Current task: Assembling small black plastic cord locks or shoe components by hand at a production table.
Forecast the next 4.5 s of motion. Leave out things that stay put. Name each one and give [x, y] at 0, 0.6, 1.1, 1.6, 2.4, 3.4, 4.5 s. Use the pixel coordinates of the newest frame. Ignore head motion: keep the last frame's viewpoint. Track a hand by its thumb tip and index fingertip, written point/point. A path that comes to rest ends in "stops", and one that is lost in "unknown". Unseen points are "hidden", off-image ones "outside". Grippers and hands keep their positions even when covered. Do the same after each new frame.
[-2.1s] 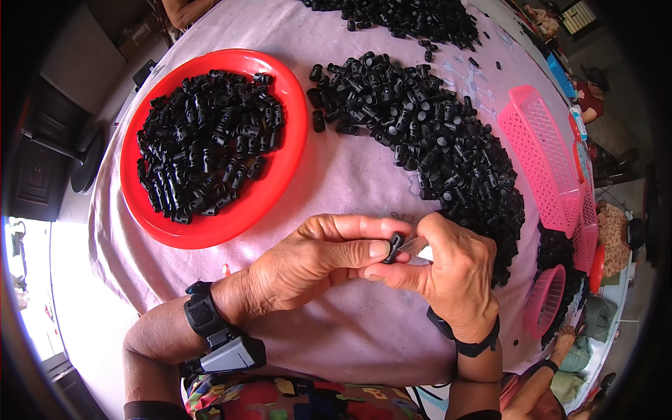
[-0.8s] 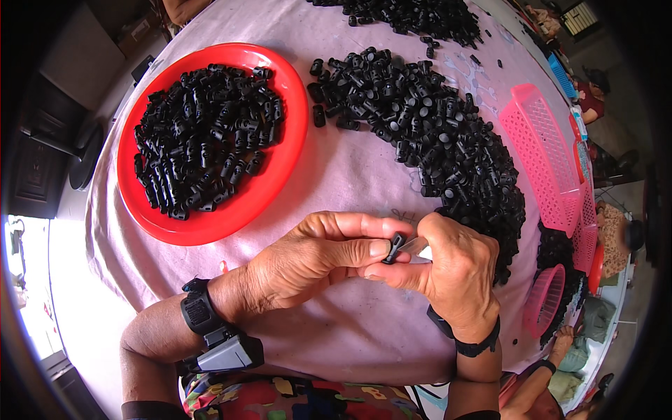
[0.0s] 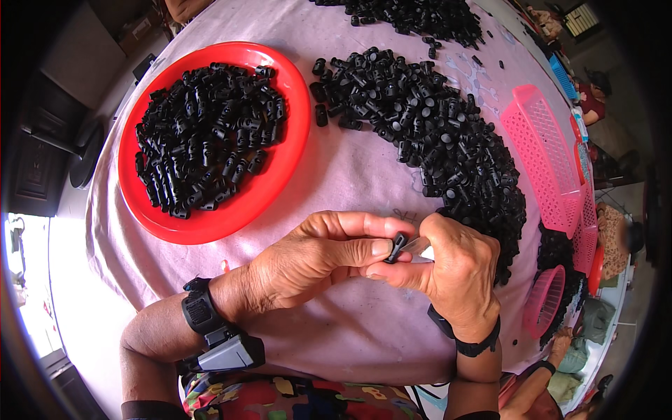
small blade with white handle: [421, 249] [420, 250] [420, 250] [422, 250] [423, 251] [446, 252] [451, 268]
right hand: [372, 270]/[429, 252] [371, 271]/[429, 253] [373, 270]/[427, 249] [368, 277]/[433, 252] [372, 274]/[428, 251] [401, 246]/[404, 234] [412, 247]/[406, 230]

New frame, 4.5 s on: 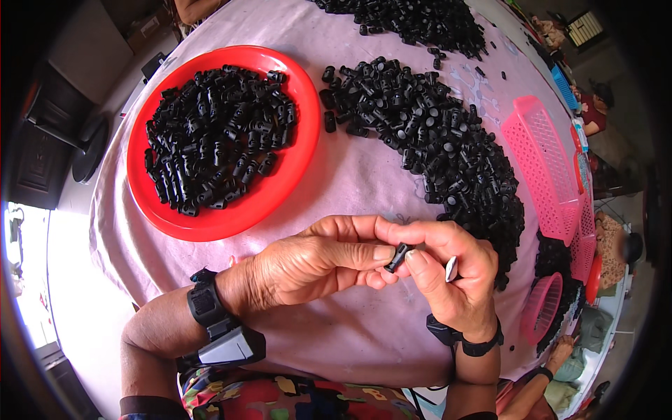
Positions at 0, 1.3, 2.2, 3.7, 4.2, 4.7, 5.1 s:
small blade with white handle: [452, 269] [455, 265] [426, 254] [435, 262] [450, 264] [452, 268] [455, 267]
black plastic cord lock: [397, 257] [401, 253] [399, 251] [400, 240] [397, 261] [399, 254] [405, 250]
left hand: [387, 248]/[413, 240] [387, 249]/[411, 234] [385, 245]/[411, 235] [384, 242]/[402, 231] [384, 252]/[403, 244] [383, 244]/[408, 238] [386, 246]/[411, 236]
right hand: [414, 249]/[409, 232] [408, 258]/[416, 231] [370, 279]/[428, 249] [390, 257]/[417, 238] [407, 250]/[408, 241] [416, 249]/[403, 230] [414, 250]/[409, 229]

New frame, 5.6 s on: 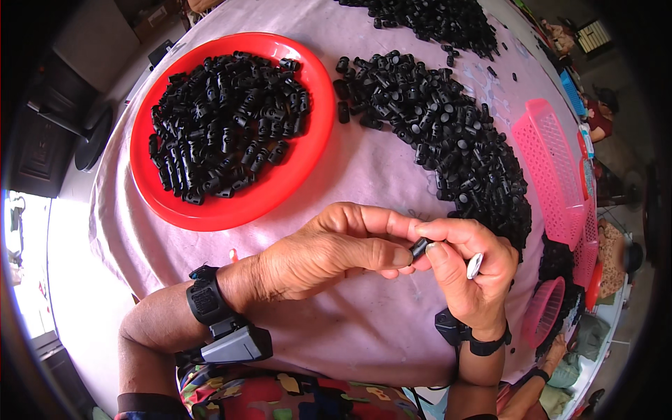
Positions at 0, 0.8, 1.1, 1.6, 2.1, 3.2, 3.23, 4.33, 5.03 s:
small blade with white handle: [475, 266] [495, 241] [522, 232] [472, 228] [462, 219] [462, 236] [466, 239] [480, 246] [456, 258]
black plastic cord lock: [419, 249] [393, 200] hidden hidden hidden hidden hidden hidden hidden
black plastic cord lock: hidden hidden hidden hidden hidden hidden hidden [435, 237] [409, 241]
left hand: [401, 258]/[425, 236] [376, 214]/[393, 185] [231, 95]/[233, 67] [198, 109]/[196, 82] [269, 170]/[270, 140] [197, 230]/[205, 190] [198, 230]/[206, 189] [432, 248]/[443, 213] [400, 228]/[424, 229]
right hand: [432, 246]/[428, 226] [458, 213]/[452, 199] [501, 201]/[497, 192] [463, 233]/[462, 221] [458, 228]/[464, 224] [445, 253]/[460, 247] [446, 253]/[461, 246] [440, 254]/[440, 245] [403, 267]/[433, 247]

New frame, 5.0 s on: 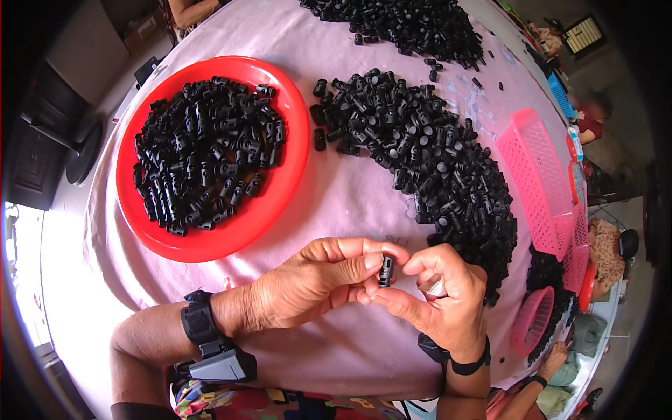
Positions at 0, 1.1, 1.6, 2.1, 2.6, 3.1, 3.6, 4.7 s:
small blade with white handle: [434, 286] [425, 322] [420, 333] [451, 301] [454, 283] [452, 285] [434, 288] [420, 283]
black plastic cord lock: [386, 270] [394, 264] [393, 271] [396, 267] [400, 269] [399, 277] [399, 271] [396, 278]
left hand: [376, 259]/[402, 257] [383, 261]/[404, 253] [383, 264]/[405, 253] [379, 259]/[397, 250] [381, 264]/[399, 262] [382, 274]/[400, 267] stops
right hand: [380, 295]/[410, 275] [391, 289]/[402, 270] [390, 289]/[397, 284] [403, 279]/[415, 260] [412, 267]/[416, 257] [410, 269]/[413, 261] [374, 302]/[426, 280] [372, 297]/[425, 279]

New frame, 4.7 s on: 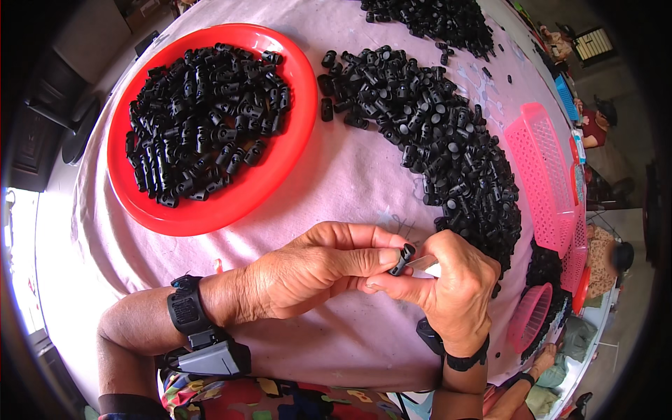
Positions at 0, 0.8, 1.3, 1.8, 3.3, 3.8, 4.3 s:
small blade with white handle: [426, 267] [425, 266] [425, 267] [425, 267] [444, 289] [444, 296] [439, 300]
left hand: [390, 253]/[406, 250] [393, 257]/[408, 254] [396, 253]/[412, 253] [398, 253]/[413, 253] [387, 236]/[407, 244] [386, 245]/[410, 229] [386, 242]/[408, 236]
right hand: [375, 280]/[431, 262] [374, 282]/[432, 265] [372, 283]/[433, 267] [372, 282]/[434, 267] [399, 262]/[414, 241] [396, 267]/[414, 226] [394, 267]/[414, 228]

